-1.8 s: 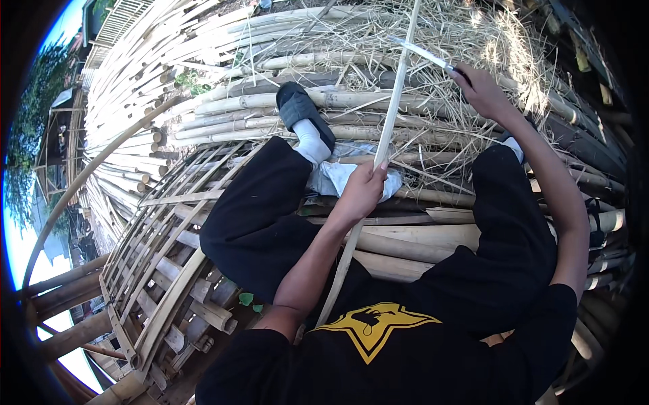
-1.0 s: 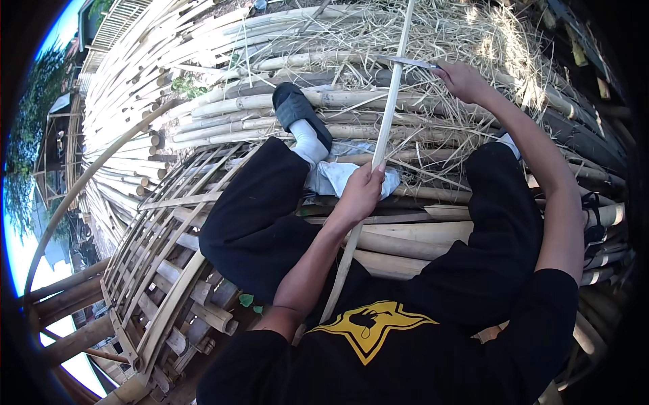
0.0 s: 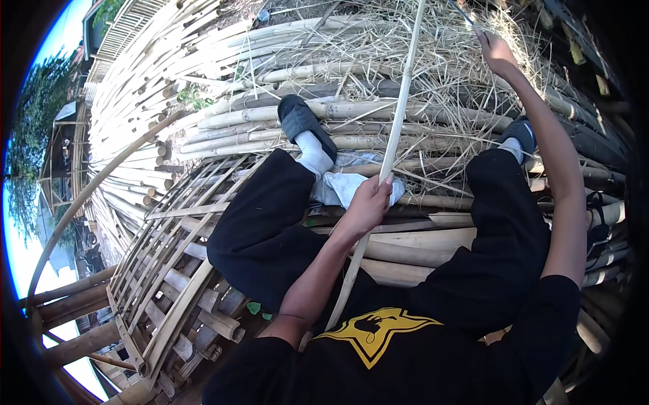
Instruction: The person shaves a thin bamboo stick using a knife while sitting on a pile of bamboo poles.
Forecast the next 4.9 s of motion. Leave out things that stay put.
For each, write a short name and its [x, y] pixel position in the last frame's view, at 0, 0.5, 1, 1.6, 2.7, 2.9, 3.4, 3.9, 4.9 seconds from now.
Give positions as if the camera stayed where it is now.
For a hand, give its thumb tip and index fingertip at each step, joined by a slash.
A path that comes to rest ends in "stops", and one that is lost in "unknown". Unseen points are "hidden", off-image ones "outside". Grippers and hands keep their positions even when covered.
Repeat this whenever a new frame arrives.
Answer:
long thin bamboo strip: [391, 142] [393, 146] [390, 140] [378, 141] [387, 145] [389, 142] [379, 142] [379, 142] [397, 143]
black-handled knife: [469, 21] [430, 86] [431, 76] [390, 128] [393, 130] [428, 72] [409, 82] [400, 105] [429, 74]
right hand: [472, 34]/[479, 47] [434, 95]/[442, 97] [438, 83]/[449, 88] [410, 120]/[421, 119] [417, 120]/[428, 123] [434, 83]/[445, 90] [421, 93]/[435, 99] [415, 104]/[429, 108] [433, 84]/[445, 94]

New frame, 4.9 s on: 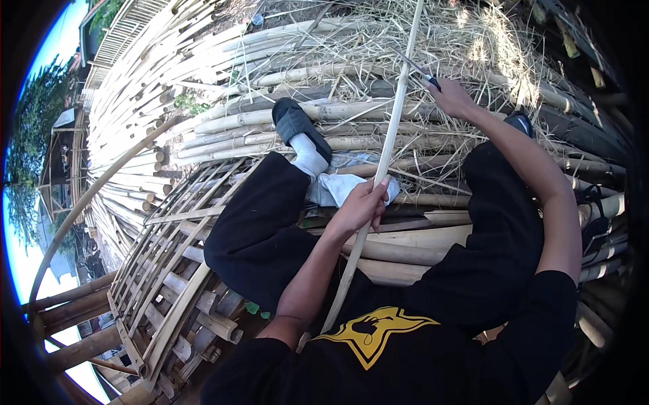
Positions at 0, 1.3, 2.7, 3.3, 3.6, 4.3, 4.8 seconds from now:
long thin bamboo strip: [390, 142] [398, 134] [407, 132] [444, 140] [440, 139] [444, 138] [443, 145]
black-handled knife: [422, 73] [409, 75] [455, 65] [510, 52] [505, 56] [491, 50] [585, 88]
left hand: [386, 177]/[384, 198] [399, 162]/[397, 168] [410, 152]/[406, 159] [433, 186]/[433, 195] [431, 188]/[429, 197] [414, 206]/[409, 212] [393, 250]/[388, 251]
right hand: [426, 82]/[438, 92] [401, 89]/[417, 101] [462, 74]/[470, 74] [521, 62]/[525, 62] [518, 67]/[523, 69] [500, 65]/[505, 65] [569, 95]/[573, 99]

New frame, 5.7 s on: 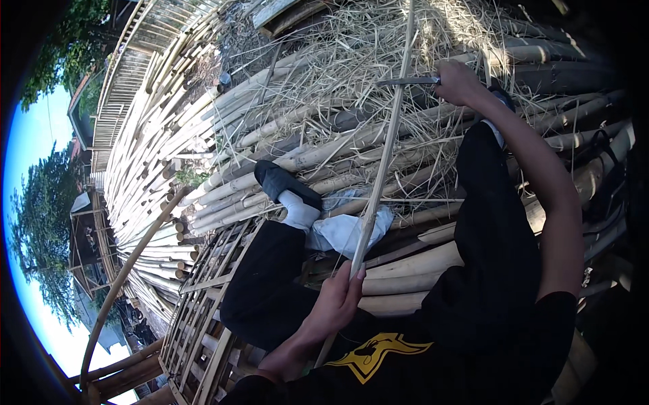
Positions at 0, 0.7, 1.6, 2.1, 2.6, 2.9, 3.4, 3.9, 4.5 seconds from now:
long thin bamboo strip: [384, 167] [382, 172] [377, 174] [384, 170] [383, 175] [385, 170] [386, 176] [379, 177] [375, 177]
black-handled knife: [422, 80] [446, 84] [419, 83] [417, 87] [395, 139] [419, 86] [446, 65] [402, 134] [396, 107]
left hand: [363, 273]/[362, 279] [355, 284]/[355, 293] [352, 267]/[356, 282] [380, 223]/[371, 218] [374, 220]/[372, 228] [379, 215]/[375, 224] [378, 222]/[374, 231] [373, 220]/[373, 232] [371, 221]/[371, 233]
right hand: [444, 82]/[451, 76] [451, 86]/[459, 88] [423, 99]/[432, 104] [423, 95]/[432, 108] [409, 135]/[417, 131] [424, 87]/[436, 94] [455, 77]/[464, 82] [414, 130]/[425, 130] [410, 119]/[420, 117]

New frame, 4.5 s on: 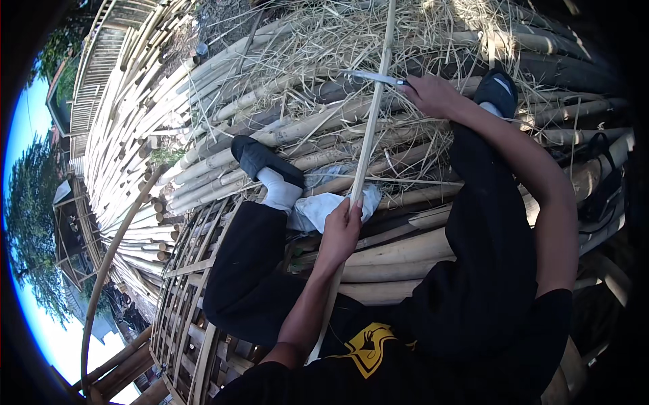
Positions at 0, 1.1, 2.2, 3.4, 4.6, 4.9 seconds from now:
long thin bamboo strip: [365, 155] [355, 159] [296, 232] [294, 244] [301, 237] [301, 238]
black-handled knife: [390, 80] [376, 122] [313, 237] [306, 246] [311, 242] [314, 244]
left hand: [360, 203]/[359, 216] [351, 200]/[357, 210] [277, 224]/[318, 250] [275, 237]/[317, 250] [286, 233]/[320, 252] [289, 234]/[324, 255]
right hand: [406, 93]/[417, 93] [397, 123]/[408, 120] [567, 143]/[573, 124] [478, 142]/[486, 136] [457, 144]/[461, 139] [573, 60]/[577, 48]

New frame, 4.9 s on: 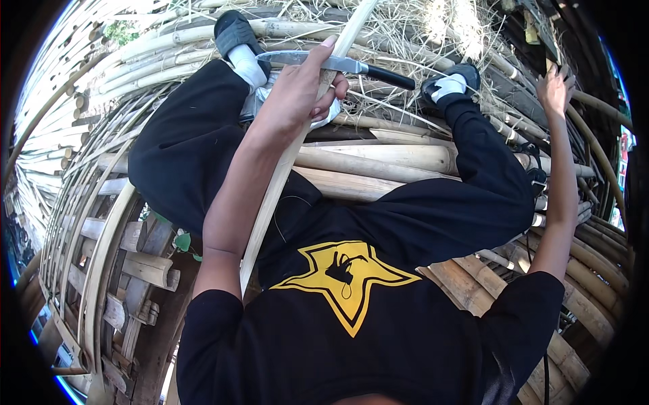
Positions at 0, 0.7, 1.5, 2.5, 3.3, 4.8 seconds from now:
long thin bamboo strip: [337, 56] [335, 29] [437, 56] [371, 33] [292, 11] [331, 4]
black-handled knife: [347, 65] [348, 48] [435, 74] [380, 48] [342, 1] [353, 8]
left hand: [332, 44]/[343, 85] [324, 20]/[338, 68] [444, 32]/[439, 108] [364, 18]/[371, 75] outside/[314, 12] outside/[345, 10]
right hand: [531, 74]/[537, 73] [413, 112]/[406, 96] [224, 148]/[187, 109] [244, 97]/[240, 106] [268, 109]/[264, 124] [266, 48]/[268, 42]

